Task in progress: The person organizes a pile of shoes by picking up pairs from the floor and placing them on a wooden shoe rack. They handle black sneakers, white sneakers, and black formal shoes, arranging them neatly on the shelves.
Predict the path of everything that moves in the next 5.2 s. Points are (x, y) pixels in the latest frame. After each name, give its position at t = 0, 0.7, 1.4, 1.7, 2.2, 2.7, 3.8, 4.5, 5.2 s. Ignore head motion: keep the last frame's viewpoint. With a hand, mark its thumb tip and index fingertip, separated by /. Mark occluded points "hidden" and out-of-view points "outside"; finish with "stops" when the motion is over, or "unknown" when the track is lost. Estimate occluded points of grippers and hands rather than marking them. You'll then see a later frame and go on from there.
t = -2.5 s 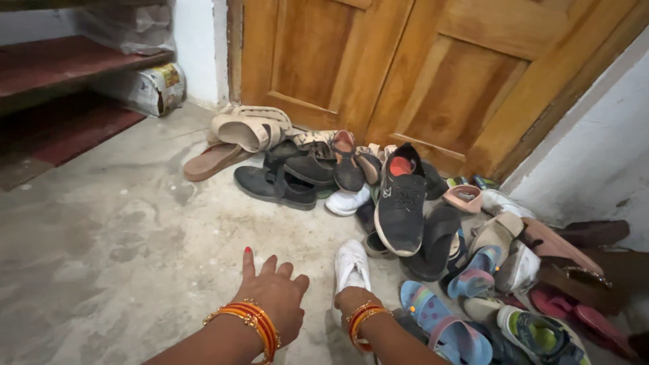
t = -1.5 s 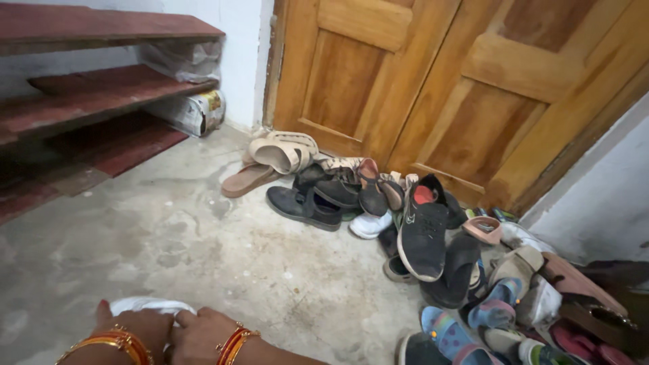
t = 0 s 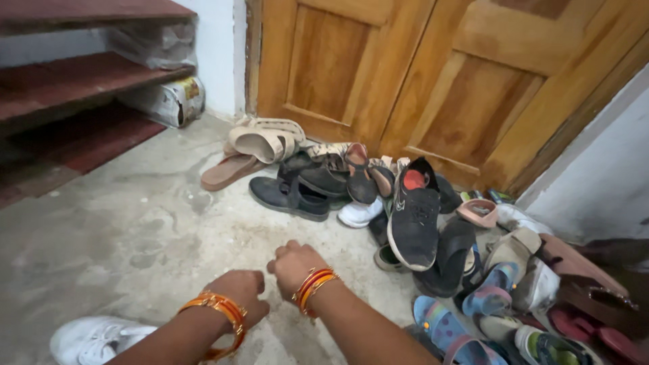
white lace-up sneaker: (361, 212) (361, 212) (361, 212) (361, 212) (379, 215) (374, 213) (360, 230) (369, 223) (338, 239)
left hand: (262, 307)/(258, 291) (309, 269)/(315, 257) (347, 270)/(350, 238) (366, 250)/(368, 226) (361, 259)/(369, 228) (351, 263)/(352, 234) (327, 287)/(333, 263) (321, 294)/(328, 274) (303, 293)/(310, 270)
right hand: (288, 283)/(274, 275) (328, 258)/(318, 253) (359, 247)/(360, 231) (367, 262)/(368, 228) (376, 250)/(370, 230) (362, 245)/(362, 224) (341, 290)/(345, 261) (346, 260)/(361, 244) (305, 311)/(320, 271)

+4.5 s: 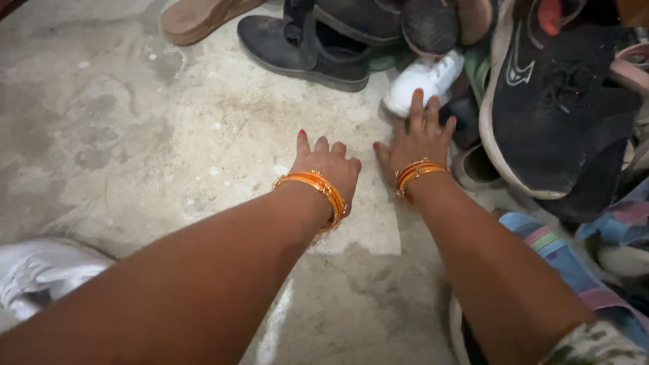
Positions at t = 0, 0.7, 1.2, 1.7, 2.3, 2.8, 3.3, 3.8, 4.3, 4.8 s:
white lace-up sneaker: (53, 276) (53, 276) (53, 276) (53, 276) (53, 276) (53, 276) (53, 276) (53, 276) (36, 289) (103, 257)
white lace-up sneaker: (424, 83) (369, 118) (338, 167) (313, 185) (282, 203) (261, 225) (9, 254) outside outside outside
left hand: (338, 202)/(349, 170) (309, 205)/(321, 166) (302, 245)/(316, 197) (289, 270)/(311, 209) (275, 299)/(286, 239) (223, 335)/(239, 264) (126, 342)/(93, 242) outside outside outside
right hand: (377, 145)/(402, 118) (313, 227)/(337, 166) (358, 200)/(333, 153) (334, 197)/(345, 157) (315, 236)/(315, 224) (311, 254)/(278, 208) (73, 223)/(63, 168) outside outside (108, 353)/(94, 322)

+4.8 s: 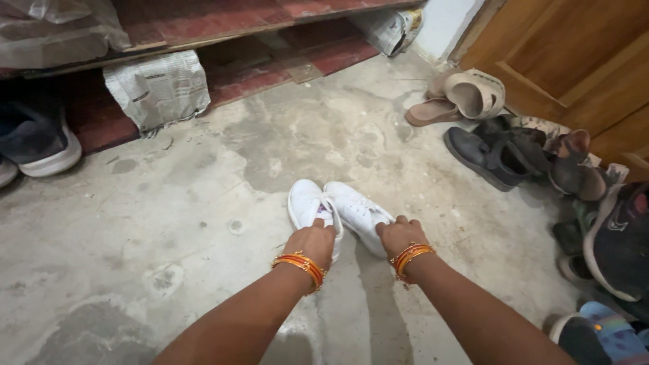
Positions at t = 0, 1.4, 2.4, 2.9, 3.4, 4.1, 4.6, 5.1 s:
white lace-up sneaker: (362, 216) (339, 205) (341, 207) (339, 194) (319, 126) outside outside outside
white lace-up sneaker: (313, 214) (301, 207) (304, 207) (301, 193) (279, 127) outside outside outside
left hand: (321, 253)/(328, 239) (313, 260)/(319, 248) (309, 262)/(319, 242) (307, 239)/(314, 223) (281, 156)/(282, 149) outside outside outside
right hand: (395, 252)/(386, 237) (330, 247)/(335, 222) (340, 262)/(341, 233) (335, 232)/(336, 211) (319, 156)/(322, 123) outside outside outside

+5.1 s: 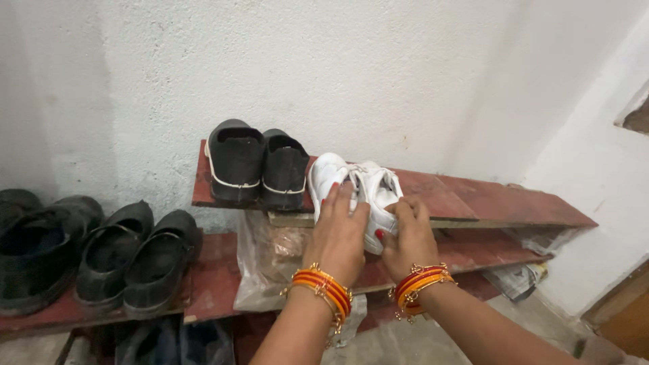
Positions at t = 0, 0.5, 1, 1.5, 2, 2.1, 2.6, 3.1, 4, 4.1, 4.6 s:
white lace-up sneaker: (380, 201) (371, 195) (371, 186) (369, 184) (368, 176) (369, 177) (368, 182) (366, 192) stops
white lace-up sneaker: (334, 189) (330, 182) (330, 177) (328, 174) (328, 170) (328, 168) (328, 174) (333, 189) stops
left hand: (350, 231)/(359, 205) (344, 224)/(333, 185) (346, 232)/(339, 177) (344, 218)/(333, 176) (357, 233)/(353, 203) (359, 242)/(353, 206) (361, 252)/(352, 209) (325, 237)/(326, 202) (306, 234)/(258, 188) (305, 236)/(265, 188) (302, 251)/(271, 195)
right hand: (386, 233)/(390, 208) (365, 226)/(385, 189) (364, 219)/(385, 195) (364, 209)/(391, 192) (363, 206)/(385, 169) (363, 210)/(398, 167) (361, 209)/(398, 165) (332, 204)/(358, 170) (339, 220)/(377, 167) (340, 215)/(376, 168) (345, 228)/(377, 168)

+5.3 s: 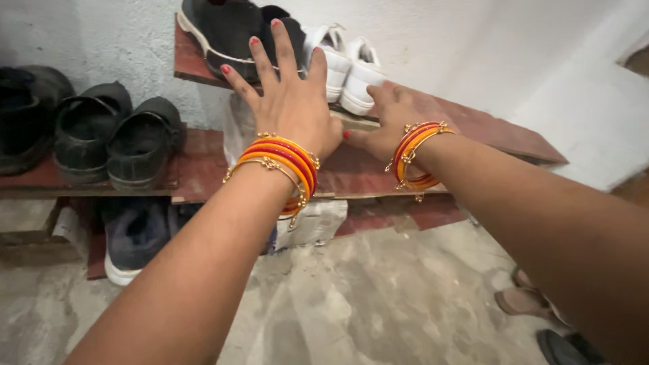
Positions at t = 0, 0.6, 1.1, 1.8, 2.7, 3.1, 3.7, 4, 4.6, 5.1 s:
left hand: (328, 123)/(315, 50) (390, 134)/(383, 72) (479, 172)/(490, 107) (628, 217)/(592, 193) (487, 220)/(462, 187) (469, 240)/(442, 209) (565, 332)/(572, 297) outside outside outside
right hand: (350, 139)/(377, 89) (404, 144)/(426, 93) (482, 182)/(490, 126) (553, 201)/(520, 144) (476, 277)/(442, 196) (450, 279)/(450, 218) (599, 353)/(573, 303) outside outside outside

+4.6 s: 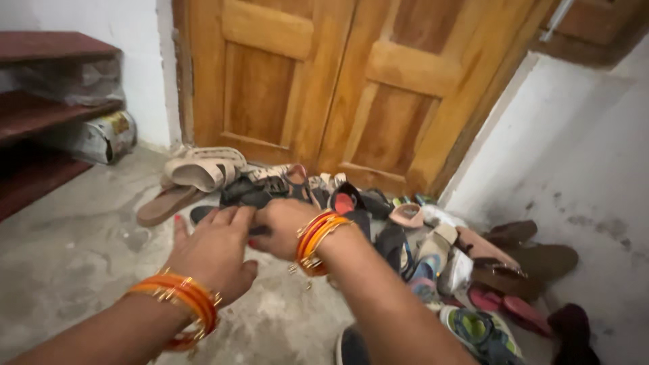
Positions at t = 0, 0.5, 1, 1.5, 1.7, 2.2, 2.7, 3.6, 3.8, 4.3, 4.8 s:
black sneaker with white sole and red insole: (353, 348) (353, 348) (353, 348) (353, 348) (353, 348) (392, 344) (301, 322) (97, 342) (99, 335) (99, 344) (99, 344)
left hand: (252, 268)/(250, 211) (342, 282)/(345, 235) (352, 321)/(346, 288) outside/(364, 344) outside/(367, 349) outside/(365, 357) outside/(280, 307) outside outside/(106, 349) (206, 304)/(195, 280) (274, 259)/(267, 244)
right hand: (251, 248)/(251, 230) (344, 264)/(337, 250) (350, 309)/(346, 295) outside/(387, 359) outside outside/(379, 356) (287, 306)/(292, 297) outside (124, 322)/(117, 318) (212, 264)/(211, 258) (281, 238)/(283, 231)

